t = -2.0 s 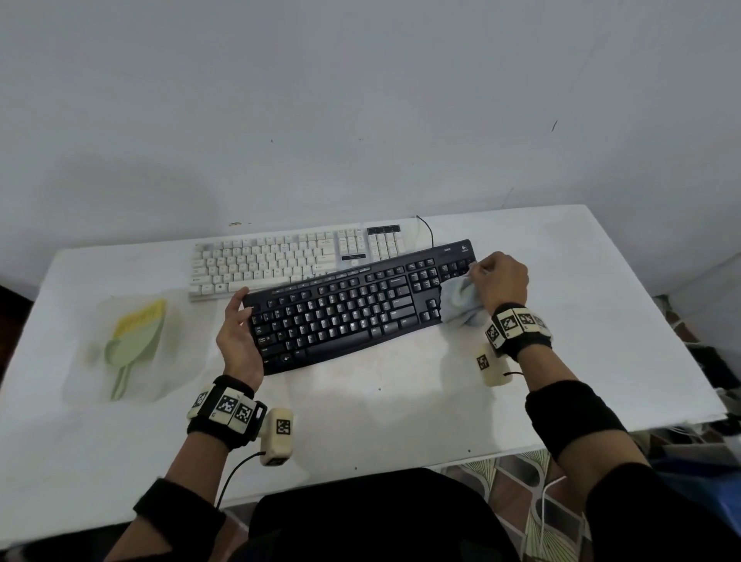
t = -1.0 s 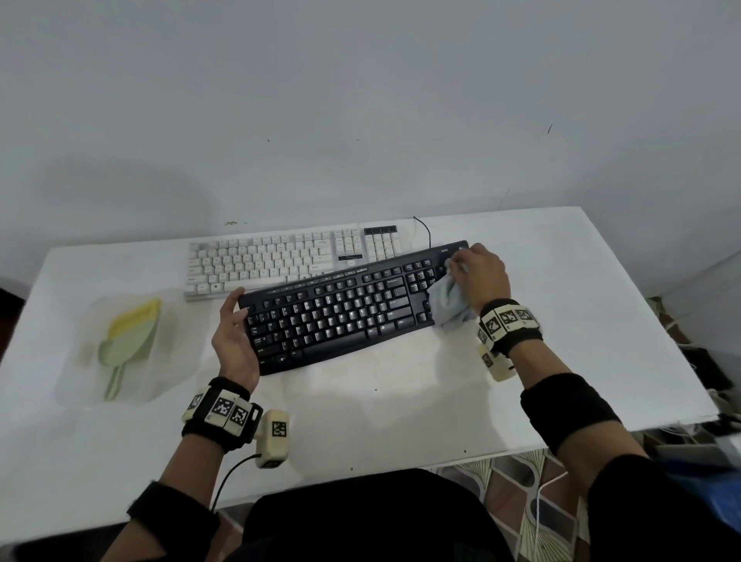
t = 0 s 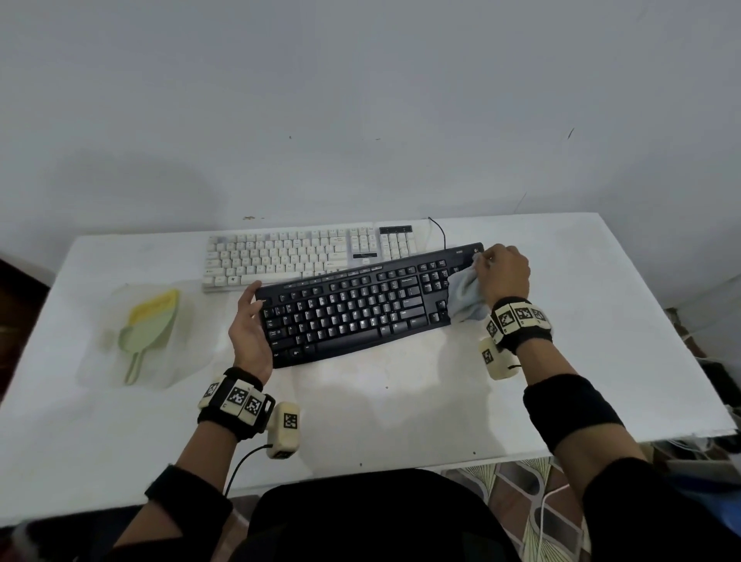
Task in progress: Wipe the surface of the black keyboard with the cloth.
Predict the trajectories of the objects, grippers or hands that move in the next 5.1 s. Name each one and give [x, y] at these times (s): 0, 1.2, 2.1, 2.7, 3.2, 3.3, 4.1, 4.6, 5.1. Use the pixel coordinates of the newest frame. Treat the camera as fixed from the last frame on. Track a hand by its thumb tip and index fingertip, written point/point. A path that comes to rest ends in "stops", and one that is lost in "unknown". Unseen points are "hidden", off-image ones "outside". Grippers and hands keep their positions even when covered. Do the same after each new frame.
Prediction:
light blue-grey cloth: [465, 294] [296, 371] [327, 357] [336, 360] [333, 358] [330, 358] [352, 353] [353, 354] [368, 349]
left hand: [264, 303]/[265, 284] [247, 299]/[263, 283] [257, 302]/[263, 285] stops
right hand: [481, 256]/[483, 260] [271, 338]/[275, 335] [317, 316]/[323, 316] [323, 321]/[330, 322] [320, 315]/[328, 314] [319, 314]/[323, 308] [341, 312]/[347, 311] [344, 316]/[348, 312] [365, 317]/[366, 307]

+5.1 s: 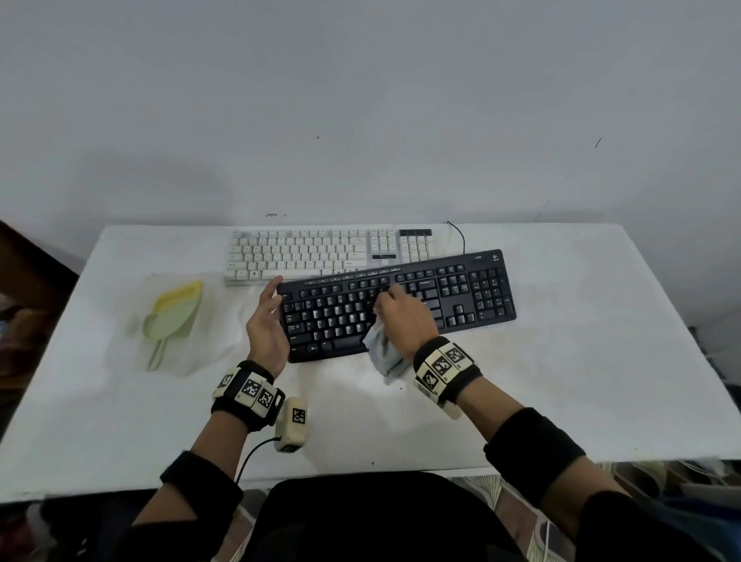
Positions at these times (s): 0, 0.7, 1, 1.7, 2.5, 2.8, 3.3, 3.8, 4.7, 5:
light blue-grey cloth: [383, 349] [402, 346] [406, 344] [411, 339] [410, 343] [451, 329] [458, 324] [471, 325] [477, 317] [398, 335]
right hand: [382, 318]/[383, 308] [399, 305]/[403, 306] [409, 303]/[411, 305] [421, 294]/[422, 288] [410, 300]/[413, 284] [467, 295]/[475, 282] [479, 292]/[490, 280] [484, 289]/[498, 274] [496, 285]/[505, 276] [395, 298]/[403, 281]

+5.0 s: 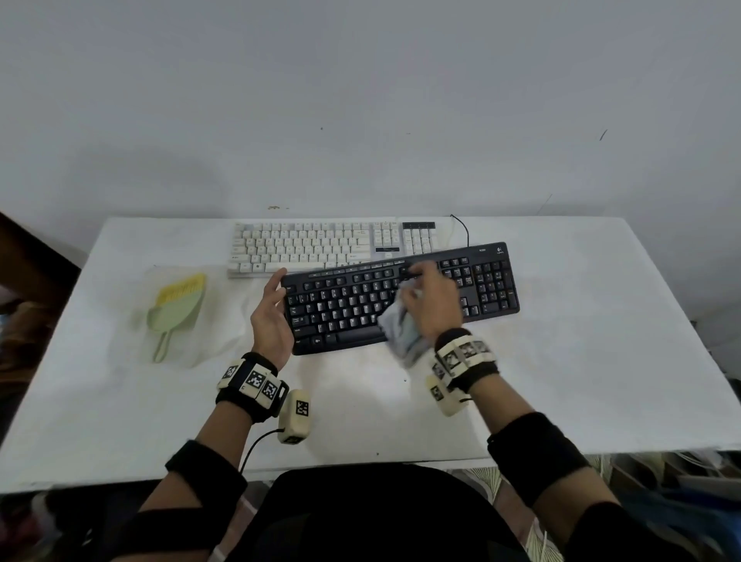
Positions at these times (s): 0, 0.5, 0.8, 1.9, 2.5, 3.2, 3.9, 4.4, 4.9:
light blue-grey cloth: [402, 328] [323, 366] [320, 369] [335, 359] [344, 359] [356, 352] [398, 343] [391, 345] [406, 345]
left hand: [287, 292]/[289, 273] [280, 289]/[286, 273] [280, 290]/[286, 274] [286, 286]/[290, 274] [287, 289]/[290, 276] [288, 268]/[293, 261] [288, 263]/[297, 255] [298, 265]/[300, 256] [302, 272]/[302, 256]
right hand: [399, 290]/[407, 273] [313, 326]/[314, 325] [301, 337]/[301, 336] [313, 325]/[315, 328] [321, 320]/[322, 326] [343, 305]/[343, 307] [391, 298]/[390, 302] [387, 299]/[385, 304] [409, 298]/[410, 304]

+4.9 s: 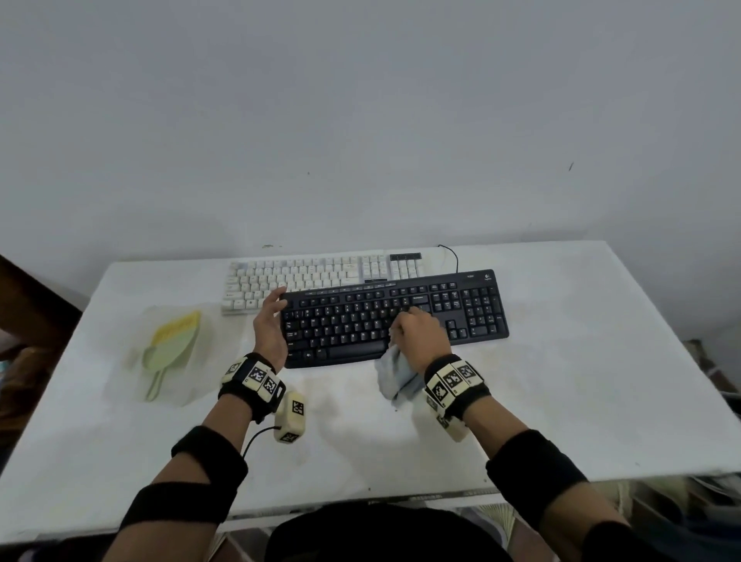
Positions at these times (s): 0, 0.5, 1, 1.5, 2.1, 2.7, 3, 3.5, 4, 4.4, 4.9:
light blue-grey cloth: [397, 374] [393, 369] [398, 371] [419, 367] [468, 347] [484, 344] [473, 349] [471, 355] [468, 352] [445, 353] [343, 347]
left hand: [292, 306]/[292, 291] [291, 308]/[292, 290] [291, 310]/[293, 291] [291, 310]/[292, 291] [290, 308]/[291, 290] [284, 301]/[288, 290] [286, 301]/[289, 290] [286, 301]/[289, 291] [287, 301]/[289, 290] [285, 301]/[290, 289] [273, 298]/[288, 291]
right hand: [398, 327]/[399, 333] [397, 323]/[398, 317] [393, 323]/[392, 313] [413, 323]/[415, 310] [489, 315]/[498, 303] [506, 315]/[519, 306] [484, 313]/[496, 301] [476, 316]/[487, 303] [478, 314]/[487, 301] [436, 312]/[445, 297] [290, 357]/[296, 347]

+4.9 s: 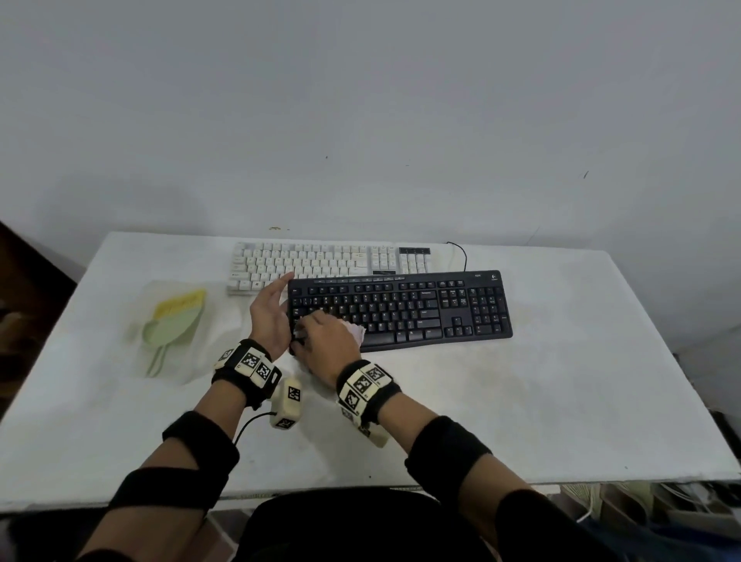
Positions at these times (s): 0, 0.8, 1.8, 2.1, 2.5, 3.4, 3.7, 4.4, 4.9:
light blue-grey cloth: [350, 336] [347, 356] [333, 360] [368, 362] [358, 363] [406, 368] [419, 371] [436, 363] [429, 365]
left hand: [283, 281]/[297, 275] [285, 286]/[296, 278] [288, 286]/[295, 277] [293, 286]/[299, 277] stops
right hand: [296, 343]/[302, 333] [331, 350]/[327, 336] [324, 353]/[318, 342] [360, 338]/[361, 333] [344, 344]/[342, 338] [396, 332]/[393, 333] [415, 330]/[414, 331] [427, 327]/[426, 327] [421, 332]/[421, 329]

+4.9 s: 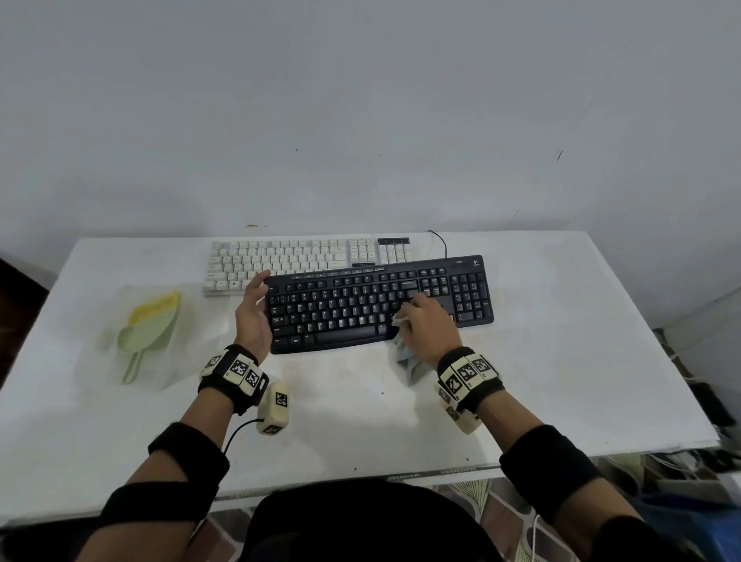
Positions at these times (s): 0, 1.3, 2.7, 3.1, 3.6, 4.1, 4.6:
light blue-grey cloth: [411, 355] [472, 347] [475, 342] [465, 338] [344, 355] [322, 378] [335, 372]
right hand: [402, 322]/[402, 319] [475, 319]/[475, 319] [485, 312]/[481, 312] [477, 312]/[476, 313] [332, 334]/[333, 323] [307, 349]/[312, 345] [316, 351]/[323, 344]

